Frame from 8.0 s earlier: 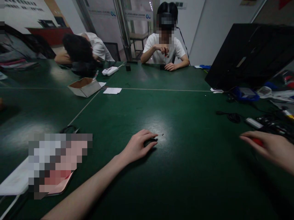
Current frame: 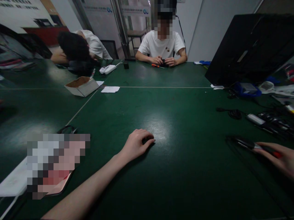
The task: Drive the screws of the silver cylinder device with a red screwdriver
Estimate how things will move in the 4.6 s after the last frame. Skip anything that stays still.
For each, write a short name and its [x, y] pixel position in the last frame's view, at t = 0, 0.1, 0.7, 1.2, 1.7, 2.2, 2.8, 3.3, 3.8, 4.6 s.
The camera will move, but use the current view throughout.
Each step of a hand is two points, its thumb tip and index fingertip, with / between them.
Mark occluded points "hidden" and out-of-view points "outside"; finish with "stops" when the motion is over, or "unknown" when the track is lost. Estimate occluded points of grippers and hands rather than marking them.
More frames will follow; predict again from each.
red screwdriver: hidden hidden [183, 150] [163, 146] [173, 118] [160, 119] [156, 129] [156, 130] [152, 134] [150, 142]
silver and black corded cylinder device: hidden hidden [168, 147] [154, 148] [156, 149] stops
left hand: [154, 140]/[154, 140] [154, 140]/[154, 141] [154, 143]/[154, 139] [153, 160]/[152, 146] [153, 157]/[152, 147] [153, 154]/[151, 147] [151, 152]/[153, 148] [150, 152]/[151, 150] [151, 152]/[150, 151] [155, 152]/[153, 153]

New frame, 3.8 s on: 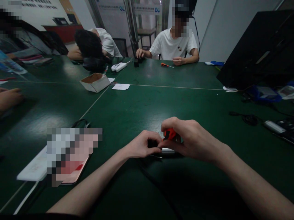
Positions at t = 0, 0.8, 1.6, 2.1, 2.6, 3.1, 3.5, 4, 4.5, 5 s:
red screwdriver: [170, 134] [168, 142] [169, 142] [169, 143] [169, 144] [170, 144] [173, 141] [172, 142] [173, 136] [170, 135]
silver and black corded cylinder device: [168, 150] [169, 148] [170, 150] [170, 149] [170, 149] [171, 149] [171, 149] [170, 149] [170, 146] [168, 138]
left hand: [162, 151]/[161, 150] [167, 152]/[164, 153] [166, 152]/[163, 154] [167, 151]/[162, 154] [165, 151]/[162, 155] [166, 151]/[165, 153] [164, 150]/[167, 151] [164, 154]/[162, 151] [165, 148]/[165, 147] [163, 140]/[163, 138]
right hand: [162, 145]/[163, 133] [165, 147]/[161, 143] [170, 150]/[163, 145] [168, 149]/[165, 145] [166, 152]/[167, 145] [166, 150]/[167, 144] [167, 145]/[167, 141] [169, 145]/[168, 142] [170, 142]/[169, 136] [165, 140]/[169, 134]

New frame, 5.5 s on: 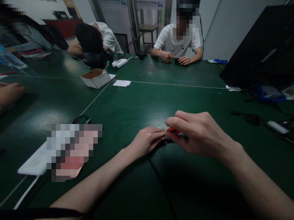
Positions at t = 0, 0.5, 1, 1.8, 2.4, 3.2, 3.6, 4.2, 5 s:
red screwdriver: [172, 130] [175, 124] [174, 124] [176, 126] [175, 124] [174, 129] [175, 126] stops
right hand: [170, 133]/[169, 128] [174, 130]/[169, 121] [175, 132]/[168, 123] [171, 131]/[170, 125] [172, 130]/[169, 123] [169, 133]/[171, 127] [174, 131]/[169, 126] [173, 132]/[168, 126] [175, 130]/[170, 125]

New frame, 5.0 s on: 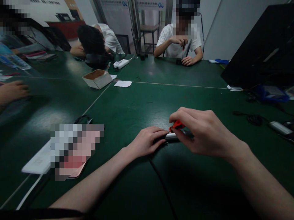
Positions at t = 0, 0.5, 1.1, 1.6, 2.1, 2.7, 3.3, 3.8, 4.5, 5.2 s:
right hand: [176, 129]/[172, 125] [175, 133]/[171, 127] [173, 136]/[171, 130] [169, 134]/[170, 125] [175, 131]/[171, 126] [177, 133]/[170, 128] [177, 135]/[170, 129] [178, 131]/[171, 125] stops

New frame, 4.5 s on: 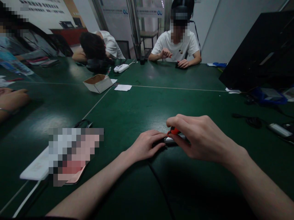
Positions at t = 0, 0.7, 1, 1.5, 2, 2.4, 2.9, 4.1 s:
right hand: [174, 134]/[169, 129] [175, 134]/[169, 130] [169, 135]/[171, 130] [170, 135]/[171, 129] [174, 135]/[170, 131] [173, 135]/[171, 129] [169, 137]/[172, 131] [170, 135]/[170, 129]

